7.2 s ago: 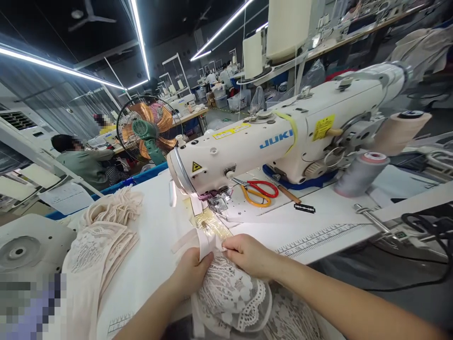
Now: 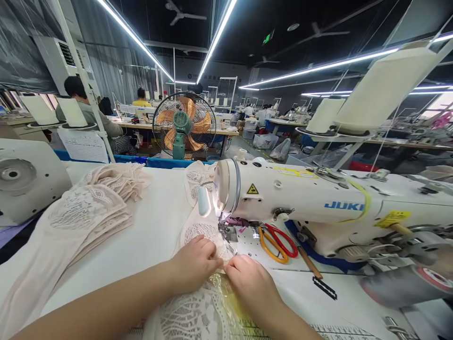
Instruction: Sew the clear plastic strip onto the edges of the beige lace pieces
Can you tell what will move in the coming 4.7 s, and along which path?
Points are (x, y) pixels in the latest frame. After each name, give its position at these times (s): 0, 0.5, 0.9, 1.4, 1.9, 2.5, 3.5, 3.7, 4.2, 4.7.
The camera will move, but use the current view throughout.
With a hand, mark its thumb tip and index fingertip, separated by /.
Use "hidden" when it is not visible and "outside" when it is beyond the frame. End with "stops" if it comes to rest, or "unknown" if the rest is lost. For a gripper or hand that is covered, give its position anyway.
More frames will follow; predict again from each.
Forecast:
beige lace bra piece: (202, 269) (199, 262) (196, 251) (195, 242) (193, 237) (192, 234) (197, 247) (198, 246) (200, 245) (202, 245)
left hand: (214, 268)/(220, 267) (213, 256)/(222, 259) (213, 245)/(218, 246) (211, 230)/(215, 235) (211, 227)/(216, 228) (211, 250)/(216, 244) (199, 257)/(214, 242) (199, 254)/(216, 235) (205, 247)/(214, 238) (205, 245)/(214, 235)
right hand: (237, 271)/(232, 280) (234, 269)/(224, 266) (233, 268)/(220, 253) (234, 268)/(220, 251) (235, 270)/(221, 253) (239, 277)/(228, 262) (231, 281)/(219, 270) (231, 277)/(220, 264) (232, 267)/(223, 262) (231, 264)/(222, 258)

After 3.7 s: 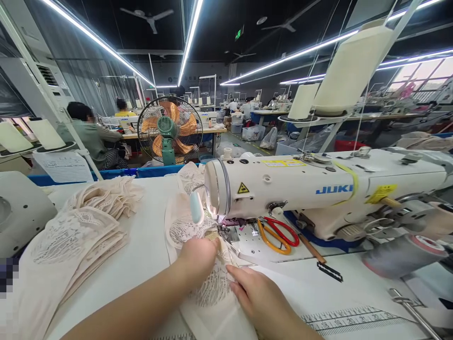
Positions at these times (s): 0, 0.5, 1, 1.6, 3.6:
beige lace bra piece: (200, 255) (201, 253) (203, 253) (203, 250) (204, 234)
left hand: (202, 263)/(216, 239) (207, 254)/(215, 243) (207, 252)/(215, 240) (217, 292)/(208, 241) (220, 294)/(217, 261)
right hand: (237, 281)/(225, 270) (237, 270)/(227, 266) (236, 268)/(226, 263) (234, 260)/(227, 260) unknown

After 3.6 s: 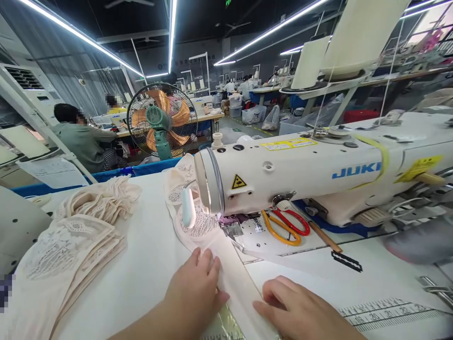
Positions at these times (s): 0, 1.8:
beige lace bra piece: (204, 231) (193, 201)

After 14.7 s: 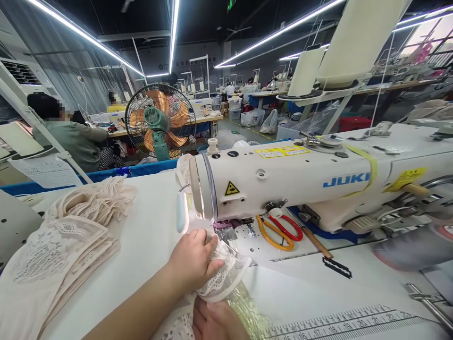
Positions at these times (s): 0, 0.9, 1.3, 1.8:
beige lace bra piece: (209, 279) (192, 294) (192, 291) (189, 272)
left hand: (221, 262)/(217, 238) (206, 307)/(221, 297) (221, 318)/(231, 287) (213, 279)/(224, 272)
right hand: (208, 302)/(192, 283) (243, 283)/(234, 290) (238, 283)/(227, 286) (241, 276)/(229, 275)

